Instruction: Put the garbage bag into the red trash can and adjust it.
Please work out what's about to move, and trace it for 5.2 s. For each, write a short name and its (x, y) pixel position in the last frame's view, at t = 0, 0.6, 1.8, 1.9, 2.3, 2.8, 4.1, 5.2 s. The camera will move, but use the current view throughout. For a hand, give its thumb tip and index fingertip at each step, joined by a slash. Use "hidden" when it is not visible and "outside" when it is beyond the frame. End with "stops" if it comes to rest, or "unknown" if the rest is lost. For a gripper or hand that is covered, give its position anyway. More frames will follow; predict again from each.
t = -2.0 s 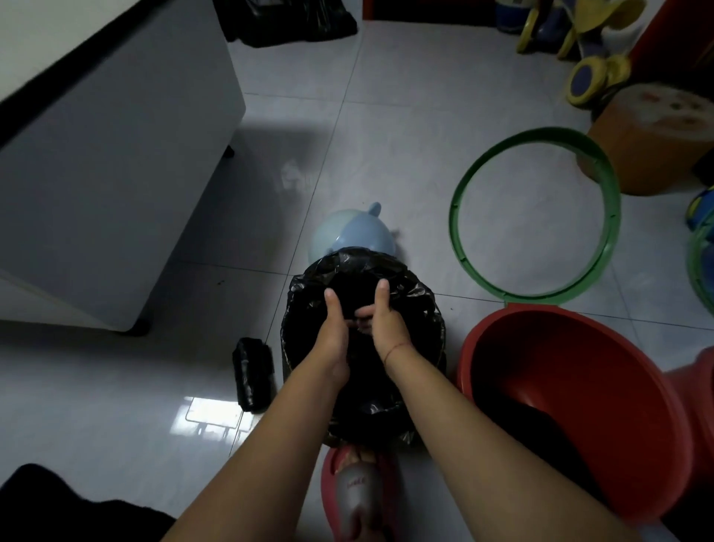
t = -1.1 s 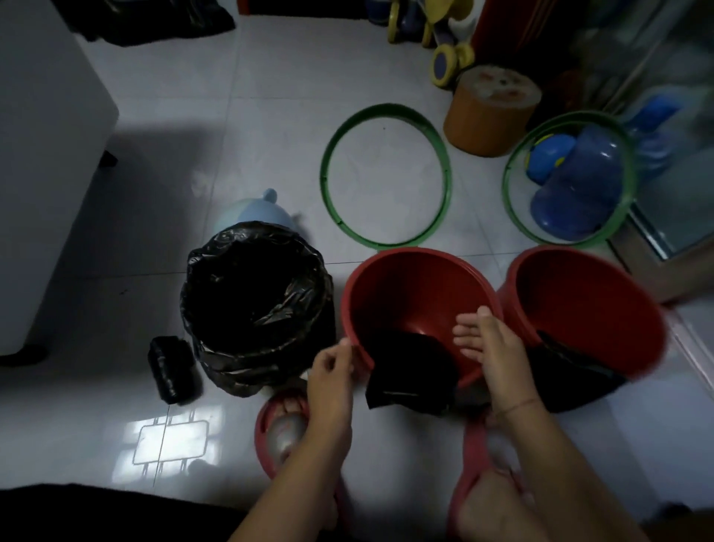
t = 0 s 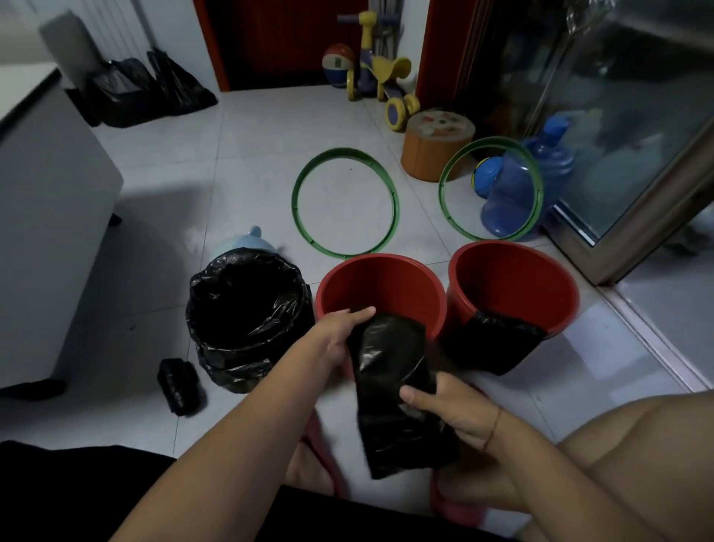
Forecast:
black garbage bag: (396, 393) (396, 341) (395, 201) (396, 193) (392, 198) (404, 180) (386, 293) (396, 272)
left hand: (379, 307)/(383, 316) (376, 271)/(394, 292) (405, 73)/(411, 84) (415, 81)/(421, 99) (420, 145)/(405, 155) (394, 116)/(399, 128) (394, 255)/(389, 273) (366, 225)/(394, 240)
right hand: (395, 385)/(387, 388) (401, 314)/(394, 305) (408, 59)/(426, 59) (407, 66)/(414, 72) (402, 122)/(408, 134) (419, 127)/(393, 143) (452, 196)/(432, 225) (437, 233)/(420, 247)

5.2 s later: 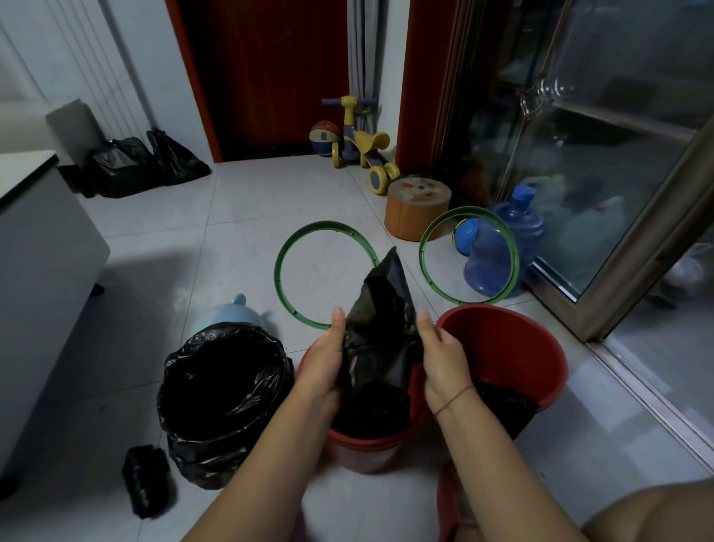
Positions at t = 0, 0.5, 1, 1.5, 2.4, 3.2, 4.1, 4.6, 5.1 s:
black garbage bag: (378, 346) (377, 365) (365, 394) (355, 399) (374, 355) (367, 393) (368, 408) (364, 402) (372, 377)
left hand: (343, 306)/(372, 318) (313, 335)/(330, 353) (330, 346)/(345, 352) (339, 335)/(347, 341) (301, 318)/(319, 325) (343, 387)/(346, 415) (314, 393)/(297, 395) (324, 368)/(318, 370) (346, 343)/(323, 335)
right hand: (414, 310)/(399, 324) (463, 315)/(436, 328) (431, 318)/(423, 347) (349, 359)/(368, 330) (464, 306)/(455, 327) (412, 376)/(408, 400) (438, 397)/(441, 404) (398, 364)/(401, 377) (396, 337)/(418, 328)

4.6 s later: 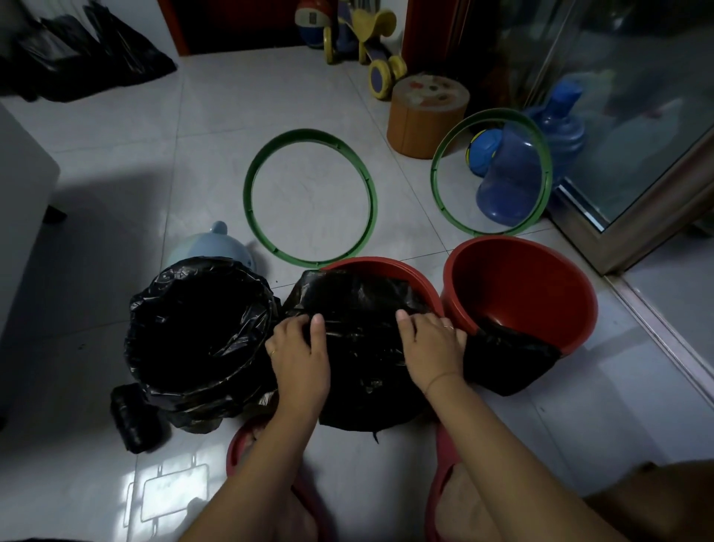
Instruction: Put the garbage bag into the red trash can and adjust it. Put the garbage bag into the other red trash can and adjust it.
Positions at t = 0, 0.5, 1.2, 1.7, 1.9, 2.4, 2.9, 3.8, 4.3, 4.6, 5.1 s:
black garbage bag: (363, 352) (371, 315) (368, 309) (368, 310) (364, 309) (359, 307) (369, 318) (365, 314) (368, 303) (382, 313) (382, 313)
left hand: (314, 317)/(309, 316) (341, 285)/(314, 274) (341, 306)/(306, 280) (335, 301)/(300, 279) (327, 277)/(306, 265) (331, 247)/(322, 249) (331, 276)/(331, 297) (334, 267)/(362, 291) (347, 277)/(369, 294) (439, 305)/(458, 320) (482, 333)/(495, 354)
right hand: (403, 310)/(406, 322) (401, 277)/(427, 265) (400, 228)/(409, 254) (408, 231)/(414, 256) (397, 221)/(394, 237) (366, 259)/(360, 258) (403, 278)/(393, 309) (373, 289)/(368, 317) (381, 291)/(370, 300) (534, 325)/(545, 335) (538, 349)/(532, 363)

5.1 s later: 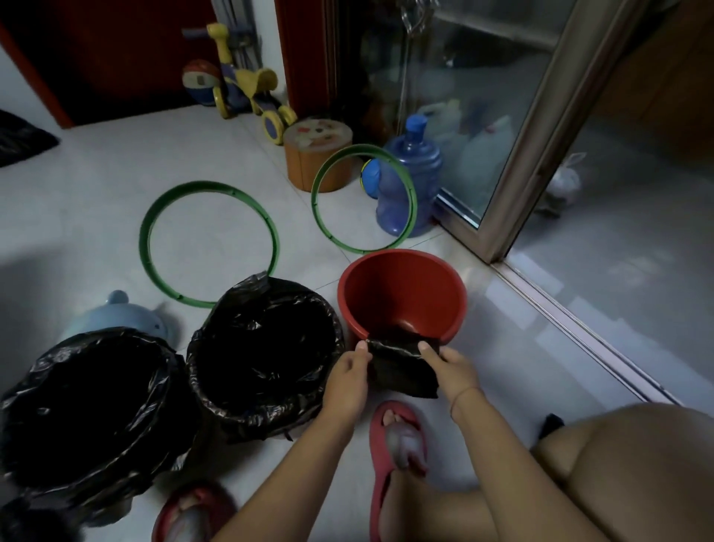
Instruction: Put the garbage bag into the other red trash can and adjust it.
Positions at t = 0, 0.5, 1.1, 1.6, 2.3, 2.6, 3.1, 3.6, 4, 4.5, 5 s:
black garbage bag: (402, 363) (415, 397) (407, 356) (406, 338) (394, 305) (395, 321) (405, 351) (387, 349) (400, 355) (397, 361) (413, 365)
left hand: (362, 340)/(378, 356) (399, 308)/(413, 330) (389, 295)/(404, 307) (414, 298)/(411, 279) (319, 234)/(348, 245) (313, 237)/(331, 263) (405, 288)/(381, 318) (390, 262)/(385, 303) (356, 265)/(361, 300) (391, 296)/(393, 311) (421, 294)/(438, 314)
right hand: (418, 342)/(418, 356) (418, 442)/(407, 405) (422, 315)/(411, 310) (422, 261)/(409, 273) (494, 224)/(483, 229) (500, 219)/(463, 226) (470, 233)/(423, 247) (403, 295)/(419, 251) (453, 237)/(434, 259) (496, 244)/(490, 264) (434, 282)/(421, 295)

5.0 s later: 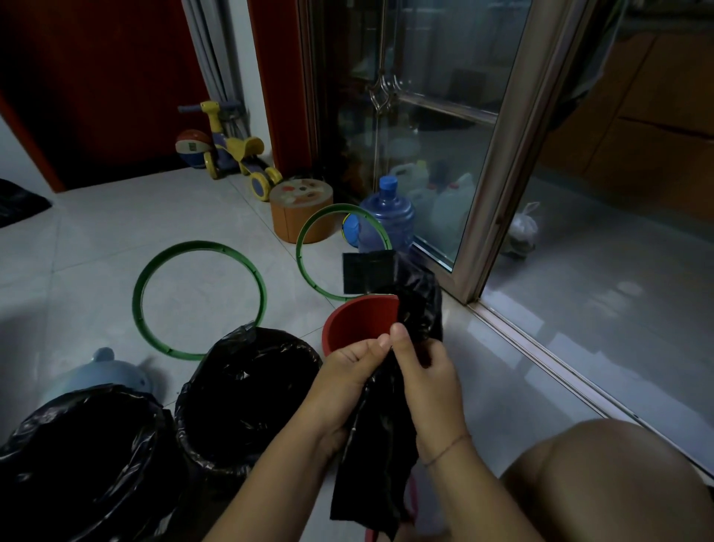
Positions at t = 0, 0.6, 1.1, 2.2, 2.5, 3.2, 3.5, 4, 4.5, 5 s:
black garbage bag: (385, 397) (389, 371) (381, 381) (404, 253) (386, 222) (389, 324) (386, 333) (375, 348) (388, 363) (393, 347)
left hand: (391, 335)/(408, 352) (327, 324)/(354, 336) (357, 301)/(368, 307) (309, 202)/(347, 211) (274, 208)/(311, 218) (318, 276)/(314, 269) (382, 323)/(380, 323) (375, 348)/(385, 376) (360, 333)/(332, 353) (351, 311)/(344, 333)
right hand: (398, 325)/(392, 336) (430, 312)/(426, 319) (384, 339)/(372, 341) (460, 181)/(445, 203) (480, 185)/(455, 199) (438, 279)/(416, 291) (439, 310)/(432, 321) (397, 338)/(410, 364) (454, 331)/(429, 356) (487, 328)/(477, 349)

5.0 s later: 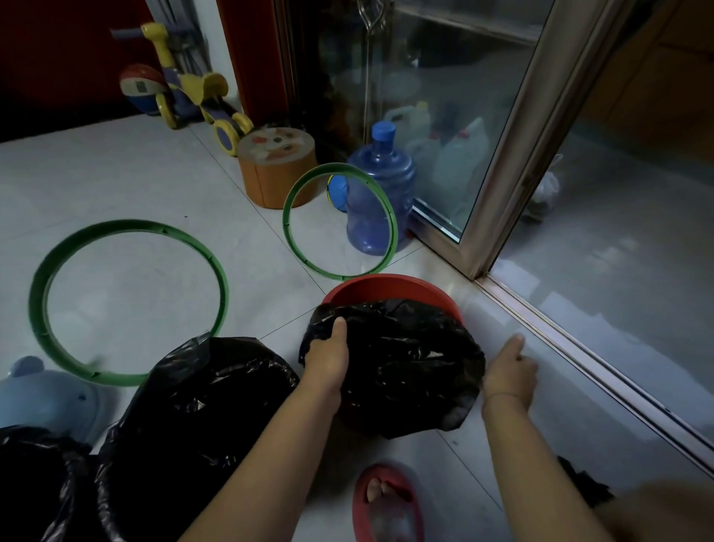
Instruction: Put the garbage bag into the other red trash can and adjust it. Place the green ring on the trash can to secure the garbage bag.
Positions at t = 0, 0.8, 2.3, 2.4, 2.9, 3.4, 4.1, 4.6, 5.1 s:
black garbage bag: (396, 367) (391, 358) (382, 359) (385, 358) (378, 359) (378, 361) (386, 367) (377, 359) (385, 366)
left hand: (338, 316)/(330, 339) (358, 329)/(327, 322) (292, 278)/(305, 301) (313, 268)/(328, 285) (337, 296)/(350, 312) (339, 329)/(383, 359) (329, 312)/(356, 336) (319, 294)/(343, 314) (253, 229)/(269, 255)
right hand: (523, 336)/(503, 357) (433, 314)/(441, 325) (458, 307)/(444, 322) (486, 281)/(464, 290) (409, 315)/(395, 343) (404, 278)/(373, 303) (367, 336)/(375, 359) (373, 317)/(371, 342) (416, 209)/(401, 231)

